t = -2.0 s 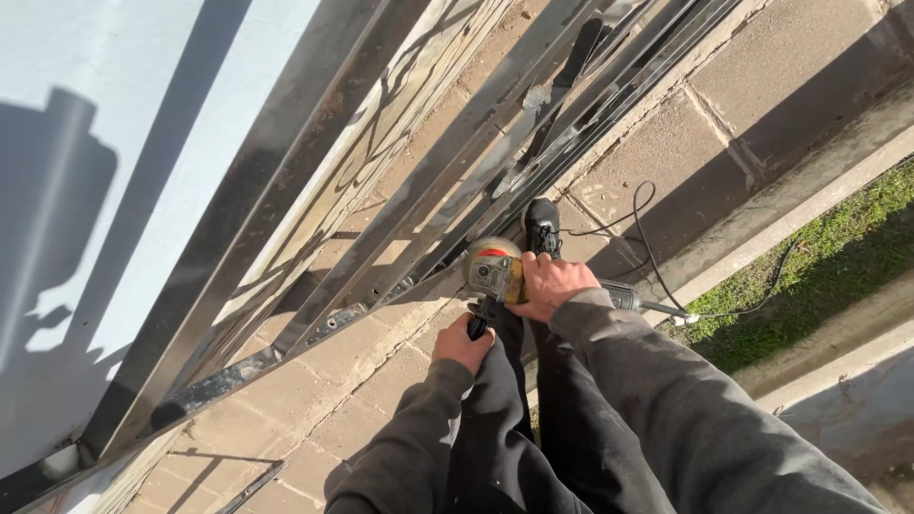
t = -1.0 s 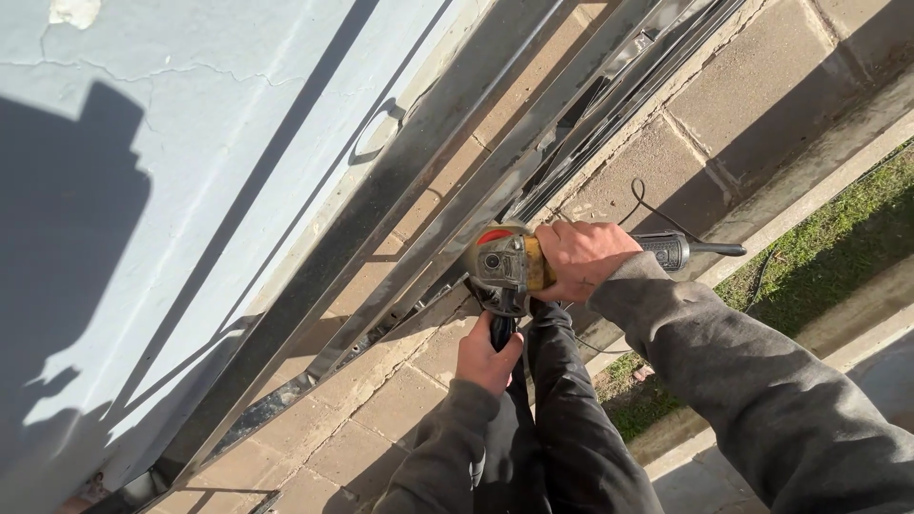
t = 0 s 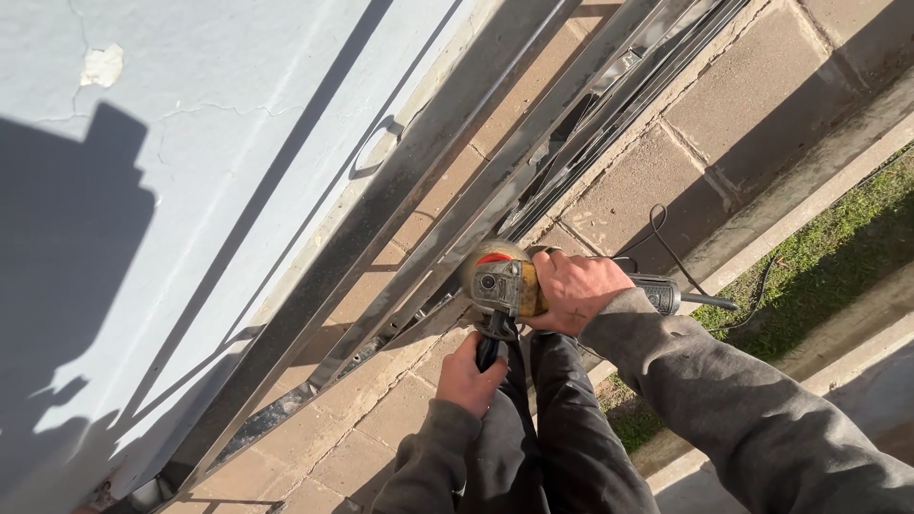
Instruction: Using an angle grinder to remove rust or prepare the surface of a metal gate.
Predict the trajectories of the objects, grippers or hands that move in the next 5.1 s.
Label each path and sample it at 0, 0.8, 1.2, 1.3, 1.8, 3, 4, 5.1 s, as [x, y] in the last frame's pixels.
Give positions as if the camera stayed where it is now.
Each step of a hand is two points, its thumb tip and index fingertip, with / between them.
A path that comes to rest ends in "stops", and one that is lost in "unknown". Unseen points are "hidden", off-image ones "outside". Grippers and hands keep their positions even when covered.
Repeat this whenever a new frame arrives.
yellow corded angle grinder with red wire cup brush: [528, 287] [528, 271] [532, 276] [527, 267] [531, 264] [537, 254] [522, 267] [505, 296]
left hand: [503, 355]/[495, 336] [494, 336]/[489, 313] [498, 343]/[488, 323] [495, 334]/[487, 313] [494, 333]/[486, 312] [488, 329]/[480, 296] [485, 335]/[484, 303] [475, 364]/[468, 338]
right hand: [521, 323]/[547, 259] [516, 306]/[554, 245] [519, 313]/[556, 251] [518, 303]/[555, 242] [518, 302]/[556, 242] [522, 293]/[561, 222] [510, 301]/[544, 238] [495, 332]/[520, 266]

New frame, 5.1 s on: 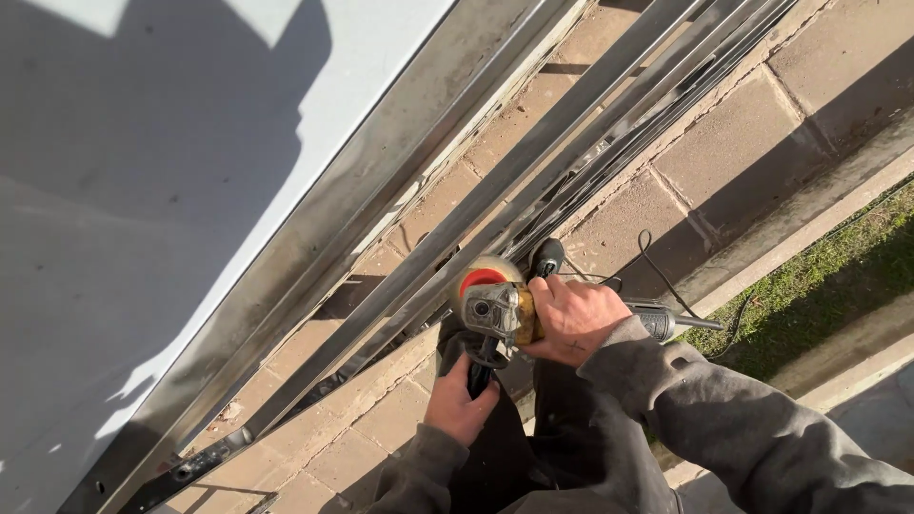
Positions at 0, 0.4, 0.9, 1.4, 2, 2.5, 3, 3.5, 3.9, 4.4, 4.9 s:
yellow corded angle grinder with red wire cup brush: [524, 314] [528, 316] [583, 359] [599, 376] [656, 382] [668, 396] [601, 343] [490, 256] [492, 269] [497, 261] [504, 242]
left hand: [495, 382]/[486, 357] [503, 389]/[491, 370] [533, 424]/[520, 396] [545, 431]/[529, 402] [608, 440]/[577, 420] [607, 453]/[577, 426] [544, 414]/[532, 376] [478, 321]/[455, 306] [475, 330]/[455, 316] [474, 321]/[456, 313] [485, 317]/[467, 303]
right hand: [516, 350]/[539, 284] [525, 354]/[540, 285] [576, 395]/[604, 339] [582, 409]/[621, 365] [632, 408]/[675, 363] [639, 425]/[688, 391] [582, 368]/[628, 322] [486, 289]/[512, 227] [496, 306]/[515, 241] [495, 292]/[524, 233] [503, 283]/[528, 221]

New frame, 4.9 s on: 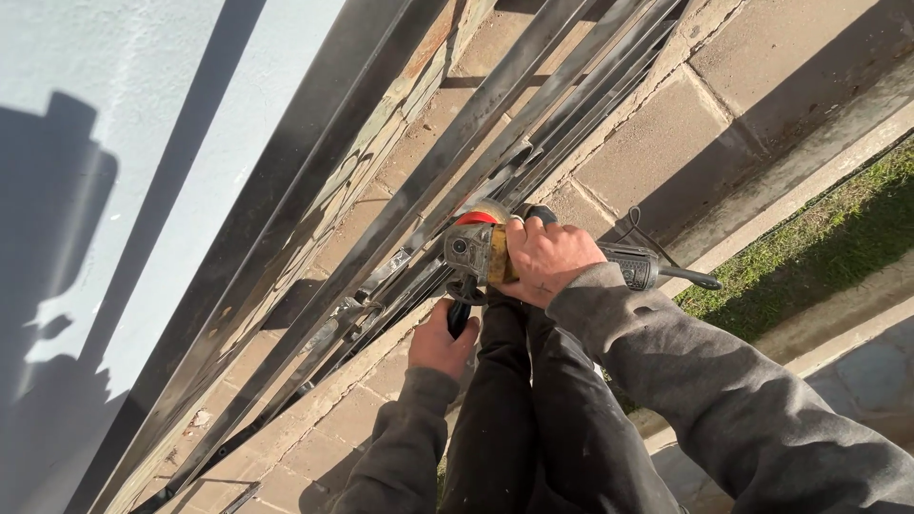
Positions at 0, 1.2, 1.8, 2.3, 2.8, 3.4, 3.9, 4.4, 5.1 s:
yellow corded angle grinder with red wire cup brush: [498, 253] [510, 252] [518, 245] [514, 242] [515, 250] [491, 258] [495, 261] [524, 294] [548, 245]
left hand: [475, 327]/[458, 312] [480, 317]/[465, 306] [491, 314]/[475, 302] [491, 313]/[474, 296] [491, 321]/[475, 310] [475, 331]/[460, 317] [478, 330]/[465, 320] [495, 366]/[479, 352] [509, 323]/[490, 304]
right hand: [496, 294]/[524, 232] [503, 293]/[534, 224] [510, 284]/[536, 214] [509, 283]/[538, 217] [510, 293]/[541, 229] [486, 298]/[513, 233] [489, 301]/[520, 235] [517, 336]/[543, 270] [535, 293]/[572, 220]

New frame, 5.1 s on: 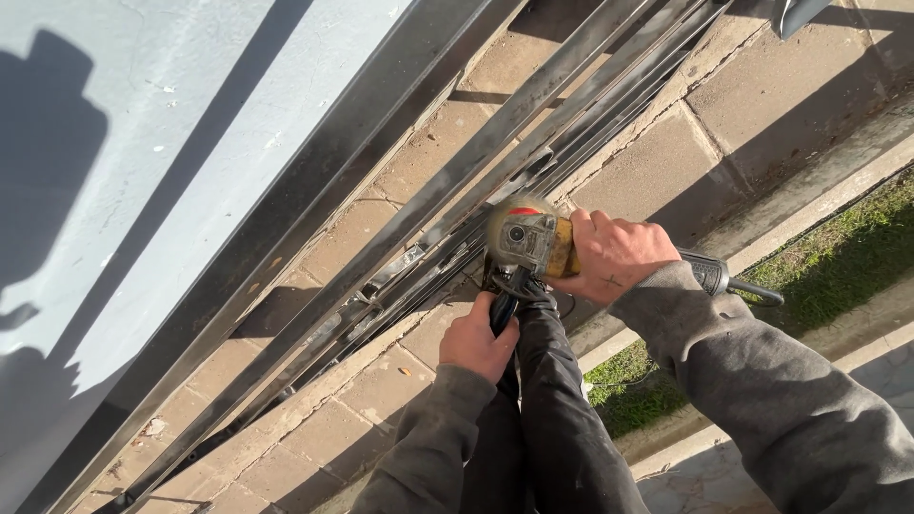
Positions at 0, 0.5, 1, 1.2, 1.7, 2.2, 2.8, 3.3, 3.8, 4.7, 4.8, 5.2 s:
yellow corded angle grinder with red wire cup brush: [560, 246] [529, 337] [489, 298] [480, 273] [476, 272] [451, 317] [441, 320] [442, 319] [447, 316] [445, 315] [446, 317] [414, 320]
left hand: [515, 322]/[495, 303] [501, 404]/[482, 383] [481, 361]/[463, 346] [478, 345]/[456, 331] [479, 349]/[455, 334] [455, 414]/[433, 388] [412, 470]/[398, 404] [414, 465]/[394, 400] [430, 468]/[402, 403] [434, 486]/[397, 414] [432, 484]/[393, 413] [415, 482]/[372, 412]
right hand: [547, 292]/[586, 223] [530, 368]/[556, 313] [488, 332]/[496, 269] [484, 311]/[492, 244] [481, 313]/[487, 247] [468, 347]/[458, 285] [451, 342]/[458, 284] [444, 349]/[453, 290] [453, 347]/[458, 286] [466, 339]/[465, 280] [468, 301]/[457, 281] [424, 337]/[425, 299]

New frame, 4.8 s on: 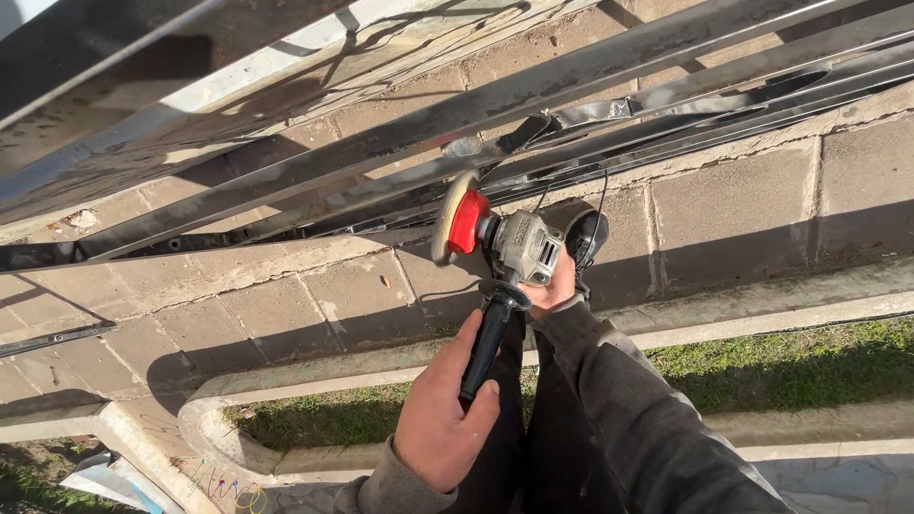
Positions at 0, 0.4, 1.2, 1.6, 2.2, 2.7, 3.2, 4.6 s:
yellow corded angle grinder with red wire cup brush: [530, 250] [502, 237] [506, 239] [507, 234] [502, 236] [508, 232] [512, 271] [535, 247]
left hand: [489, 386]/[469, 308] [474, 377]/[451, 298] [499, 364]/[469, 285] [504, 362]/[475, 282] [503, 343]/[473, 274] [511, 340]/[477, 273] [489, 383]/[465, 315] [478, 343]/[464, 307]
right hand: [537, 249]/[525, 228] [485, 261]/[495, 228] [468, 267]/[490, 227] [466, 268]/[492, 221] [466, 267]/[486, 229] [471, 267]/[489, 223] [491, 301]/[510, 258] [530, 278]/[570, 224]

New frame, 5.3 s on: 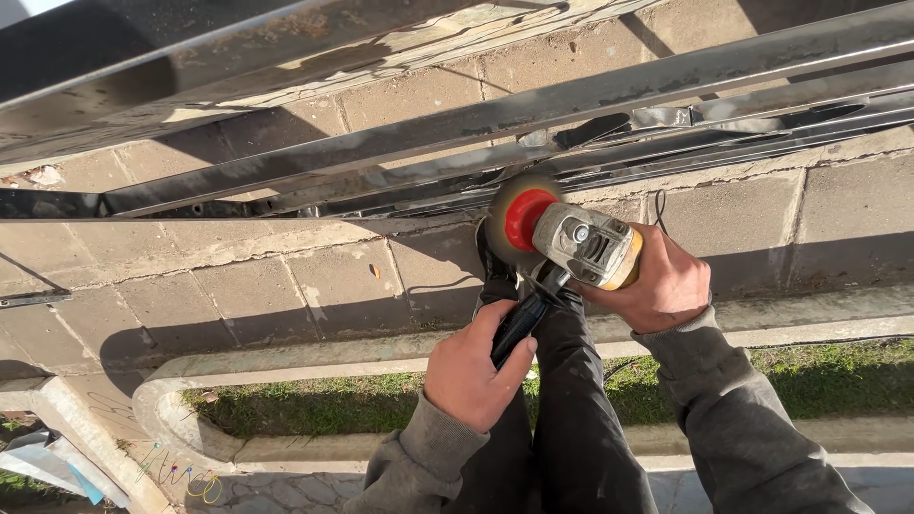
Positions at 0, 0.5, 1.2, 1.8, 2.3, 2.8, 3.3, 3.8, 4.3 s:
yellow corded angle grinder with red wire cup brush: [594, 247] [623, 254] [612, 242] [643, 313] [659, 296] [676, 278] [697, 273] [704, 263] [712, 260]
left hand: [529, 343]/[513, 308] [545, 350]/[528, 306] [541, 333]/[523, 295] [581, 373]/[555, 352] [630, 355]/[607, 324] [667, 347]/[648, 302] [735, 347]/[720, 300] [760, 326]/[747, 303] [771, 325]/[770, 298]
right hand: [576, 282]/[627, 227] [598, 287]/[658, 235] [591, 278]/[648, 229] [620, 333]/[676, 302] [631, 315]/[677, 276] [635, 295]/[673, 269] [649, 291]/[663, 265] [647, 276]/[658, 256] [636, 271]/[651, 256]

